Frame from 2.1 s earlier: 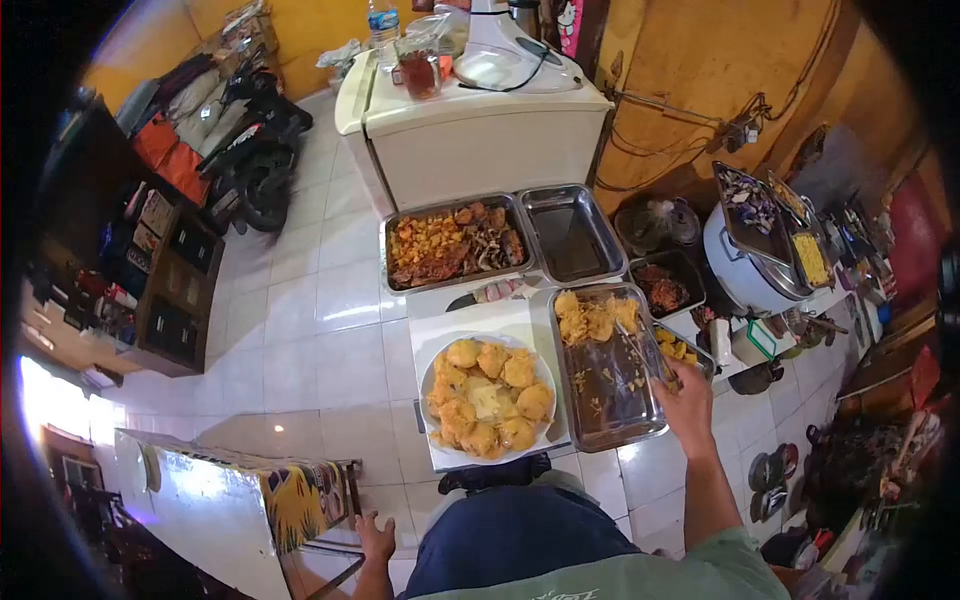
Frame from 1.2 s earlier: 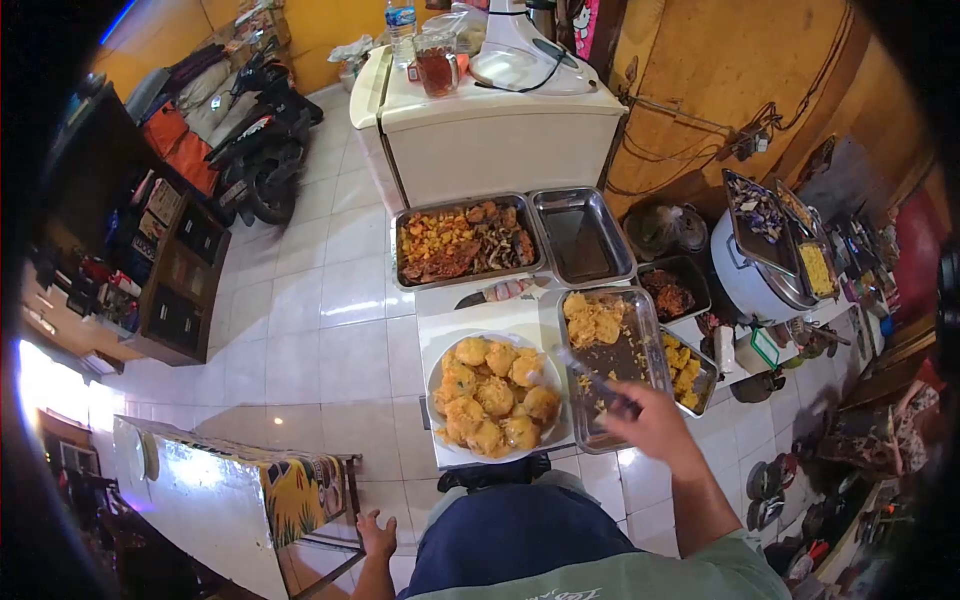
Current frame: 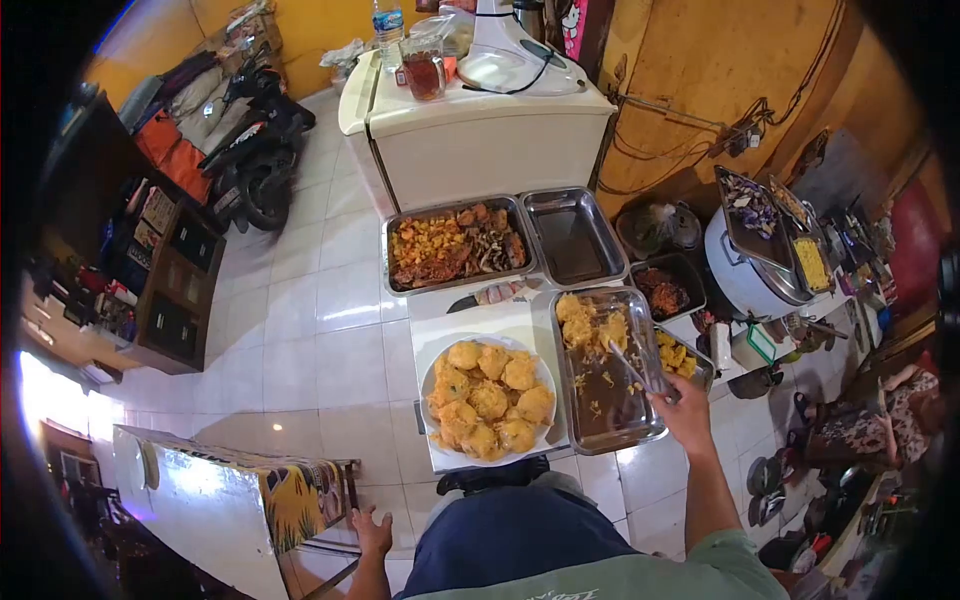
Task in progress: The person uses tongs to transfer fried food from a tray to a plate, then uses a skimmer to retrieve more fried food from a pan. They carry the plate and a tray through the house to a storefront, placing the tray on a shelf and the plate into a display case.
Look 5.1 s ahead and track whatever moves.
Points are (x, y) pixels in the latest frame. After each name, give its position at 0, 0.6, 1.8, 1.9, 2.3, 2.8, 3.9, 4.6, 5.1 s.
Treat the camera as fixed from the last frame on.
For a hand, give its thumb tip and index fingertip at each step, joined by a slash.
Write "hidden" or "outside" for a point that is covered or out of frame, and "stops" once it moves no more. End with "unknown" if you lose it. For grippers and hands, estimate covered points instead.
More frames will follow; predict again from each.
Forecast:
metal tongs: (638, 367) (630, 364) (601, 358) (599, 357) (612, 364) (514, 409) (599, 347) (595, 385) (651, 392)
golden fritter: (612, 331) (613, 327) (500, 420) (500, 420) (500, 420) (500, 420) (500, 420) (500, 420) hidden
golden fritter: (576, 328) (576, 328) (576, 328) (576, 328) (588, 330) (478, 379) (475, 381) (475, 381) hidden
golden fritter: (569, 307) (569, 307) (569, 307) (569, 307) (569, 307) (569, 307) (576, 310) (510, 385) (510, 385)
left hand: (392, 518)/(373, 507) (391, 519)/(373, 508) (390, 520)/(372, 511) (390, 519)/(372, 509) (390, 524)/(372, 514) (394, 515)/(376, 505) (392, 525)/(374, 516) (395, 515)/(376, 504) (395, 509)/(380, 488)
right hand: (650, 396)/(661, 379) (644, 388)/(653, 370) (617, 385)/(630, 359) (612, 385)/(626, 359) (628, 393)/(636, 371) (544, 427)/(547, 396) (613, 371)/(613, 359) (607, 426)/(610, 392) (664, 424)/(676, 401)

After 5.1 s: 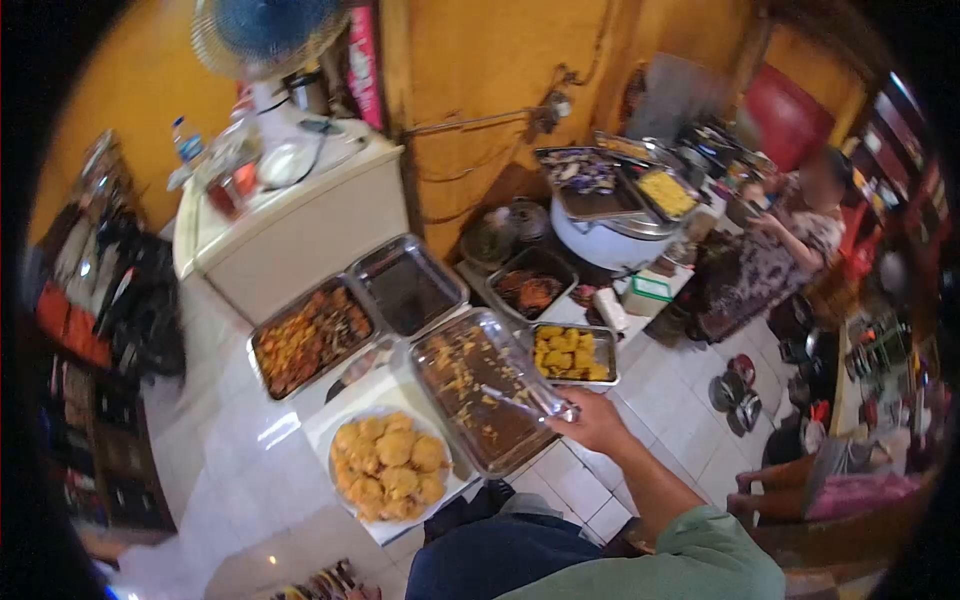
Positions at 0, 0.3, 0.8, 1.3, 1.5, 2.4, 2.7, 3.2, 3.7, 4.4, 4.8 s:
metal tongs: (525, 399) (547, 397) (514, 374) (491, 355) (471, 359) (471, 404) (500, 427) (478, 478) (708, 427) (753, 402) (716, 298)
left hand: (384, 588)/(362, 576) (376, 569)/(364, 562) (390, 575)/(376, 571) (425, 597)/(407, 599) (424, 595)/(407, 597) outside outside/(359, 599) (387, 558)/(375, 553) (491, 514)/(480, 508) (666, 383)/(656, 383) (726, 308)/(719, 311)
right hand: (551, 423)/(557, 395) (570, 422)/(577, 394) (537, 391)/(543, 365) (515, 368)/(513, 353) (496, 371)/(495, 354) (503, 431)/(501, 401) (523, 450)/(528, 429) (513, 515)/(515, 477) (712, 461)/(714, 443) (759, 410)/(750, 412) (731, 318)/(728, 306)

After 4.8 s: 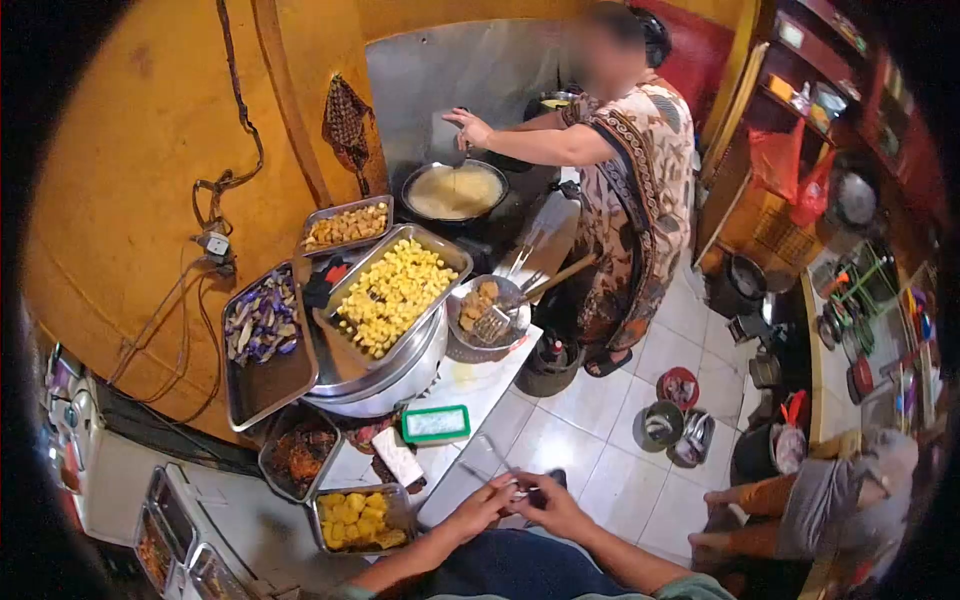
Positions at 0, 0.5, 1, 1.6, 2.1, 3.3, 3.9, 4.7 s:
metal tongs: (495, 468) (483, 469) (475, 543) (446, 560) outside outside (489, 455) (543, 287)
slotted metal spatula: (504, 313) (504, 313) (509, 317) (518, 295) (410, 497) (382, 460) (391, 472) (391, 472)
left hand: (510, 488)/(514, 476) (503, 463)/(503, 454) (521, 517)/(506, 521) (454, 547)/(451, 552) outside outside (519, 452)/(505, 448) (546, 354)/(543, 363)
right hand: (519, 506)/(521, 475) (542, 356)/(535, 347) (537, 279)/(529, 272) (566, 273)/(559, 266) (457, 489)/(453, 482) (425, 469)/(414, 453) (522, 466)/(500, 442) (565, 277)/(563, 275)

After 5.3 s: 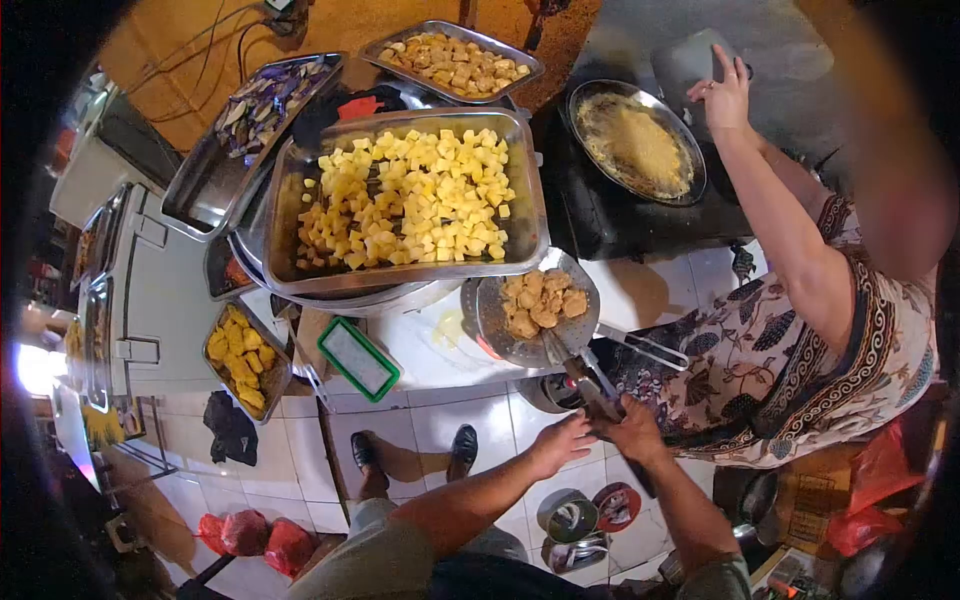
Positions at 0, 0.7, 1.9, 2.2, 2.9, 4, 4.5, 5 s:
metal tongs: (582, 375) (644, 454) (234, 460) (138, 439) (54, 395) (59, 362) (58, 371) (46, 353)
wooden-handled skimmer: (537, 310) (527, 330) (118, 393) (67, 410) (54, 389) (44, 357) (46, 343) (52, 338)
golden fritter: hidden hidden (101, 442) (101, 442) hidden (58, 374) hidden hidden
left hand: (581, 414)/(591, 417) (532, 450)/(523, 456) (168, 563)/(169, 550) (108, 540)/(109, 534) (71, 476)/(75, 475) unknown
right hand: (600, 424)/(613, 410) (609, 490)/(620, 491) (295, 547)/(281, 525) (166, 493)/(161, 465) (58, 413)/(58, 387) (60, 378)/(64, 365) (61, 392)/(62, 372) (47, 372)/(51, 355)

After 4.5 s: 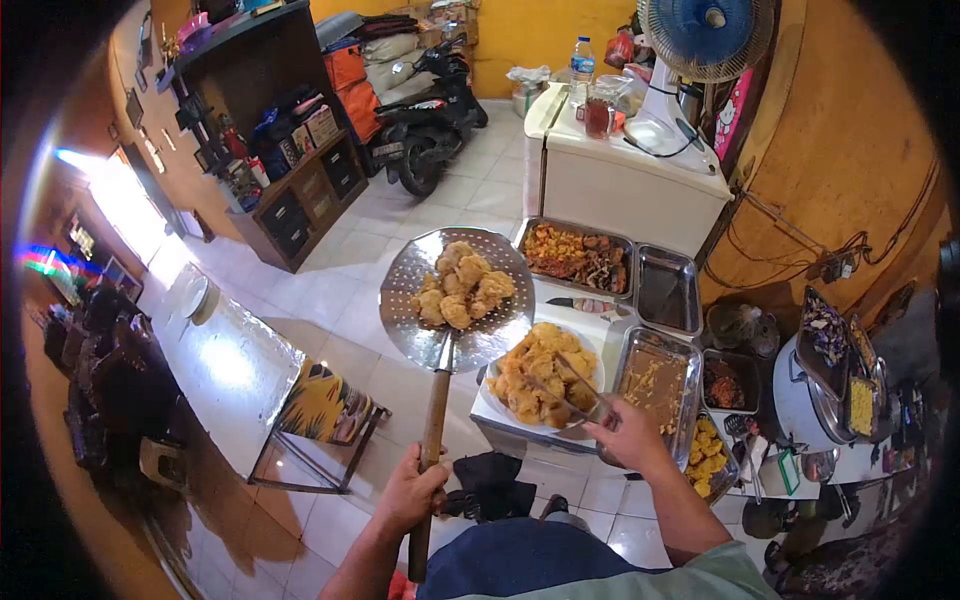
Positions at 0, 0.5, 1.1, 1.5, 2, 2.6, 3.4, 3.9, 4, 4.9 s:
metal tongs: (570, 390) (591, 355) (572, 345) (594, 345) (588, 368) (601, 365) (569, 333) (603, 390) (593, 393) (555, 347)
wooden-handled skimmer: (456, 301) (509, 315) (490, 316) (471, 307) (454, 299) (472, 305) (498, 323) (448, 308) (449, 302) (496, 310)
golden fritter: hidden (557, 312) (537, 317) (560, 309) (542, 336) hidden hidden hidden hidden hidden
golden fritter: hidden hidden (513, 278) (513, 278) (513, 278) (513, 278) (534, 295) (569, 349) (565, 353) hidden
golden fritter: hidden hidden hidden hidden hidden hidden hidden (474, 303) (474, 303) (523, 319)
left hand: (450, 465)/(444, 455) (460, 479)/(454, 465) (462, 479)/(457, 468) (455, 475)/(449, 464) (442, 460)/(435, 451) (459, 465)/(454, 454) (470, 489)/(462, 474) (443, 467)/(437, 455) (444, 463)/(438, 451) (469, 481)/(460, 467)
right hand: (589, 428)/(600, 401) (588, 384)/(604, 366) (587, 382)/(595, 362) (605, 383)/(611, 363) (603, 398)/(612, 383) (615, 396)/(620, 381) (586, 364)/(592, 344) (623, 417)/(621, 406) (613, 424)/(612, 416) (577, 379)/(587, 351)

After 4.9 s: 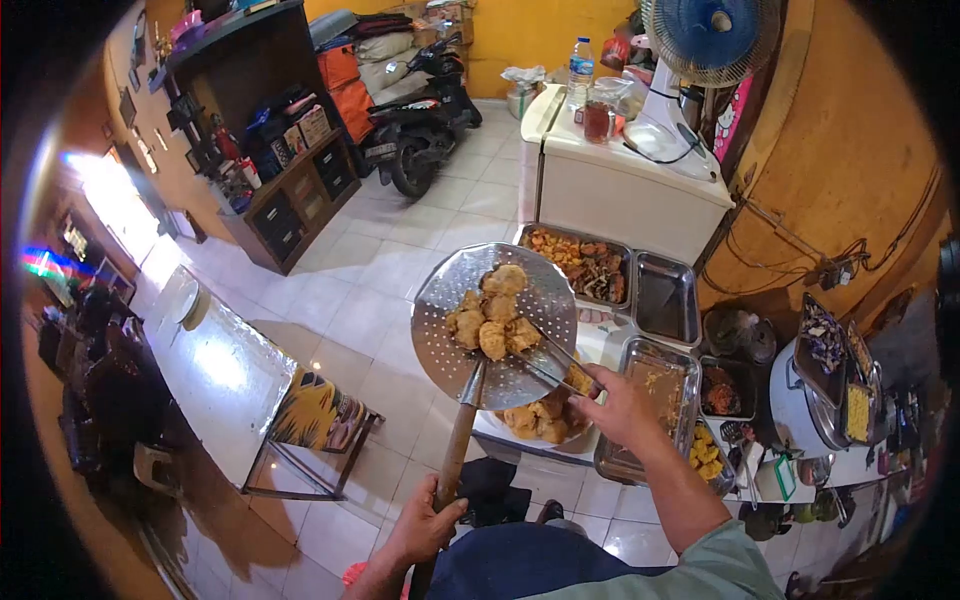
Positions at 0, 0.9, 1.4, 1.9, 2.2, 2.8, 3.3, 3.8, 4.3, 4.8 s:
metal tongs: (555, 364) (577, 387) (583, 365) (554, 324) (577, 322) (599, 394) (573, 416) (563, 421) (566, 414) (513, 366)
wooden-handled skimmer: (494, 327) (432, 311) (458, 315) (498, 340) (486, 333) (421, 317) (428, 319) (445, 318) (456, 320) (469, 323)
golden fritter: (522, 336) (542, 367) (544, 370) hidden hidden hidden hidden hidden hidden hidden
golden fritter: (506, 280) (506, 280) (506, 280) (512, 294) (526, 281) (561, 368) (537, 397) (525, 397) (522, 401) hidden
left hand: (468, 503)/(458, 487) (435, 477)/(427, 466) (448, 484)/(442, 470) (466, 516)/(456, 498) (460, 508)/(451, 493) (427, 481)/(421, 470) (430, 483)/(425, 471) (439, 485)/(431, 472) (446, 488)/(440, 475) (455, 498)/(447, 483)
right hand: (577, 399)/(587, 368) (597, 421)/(607, 393) (608, 407)/(619, 373) (570, 362)/(580, 332) (584, 355)/(590, 330) (623, 425)/(628, 402) (603, 446)/(608, 419) (588, 454)/(597, 419) (599, 450)/(606, 416) (532, 398)/(540, 384)

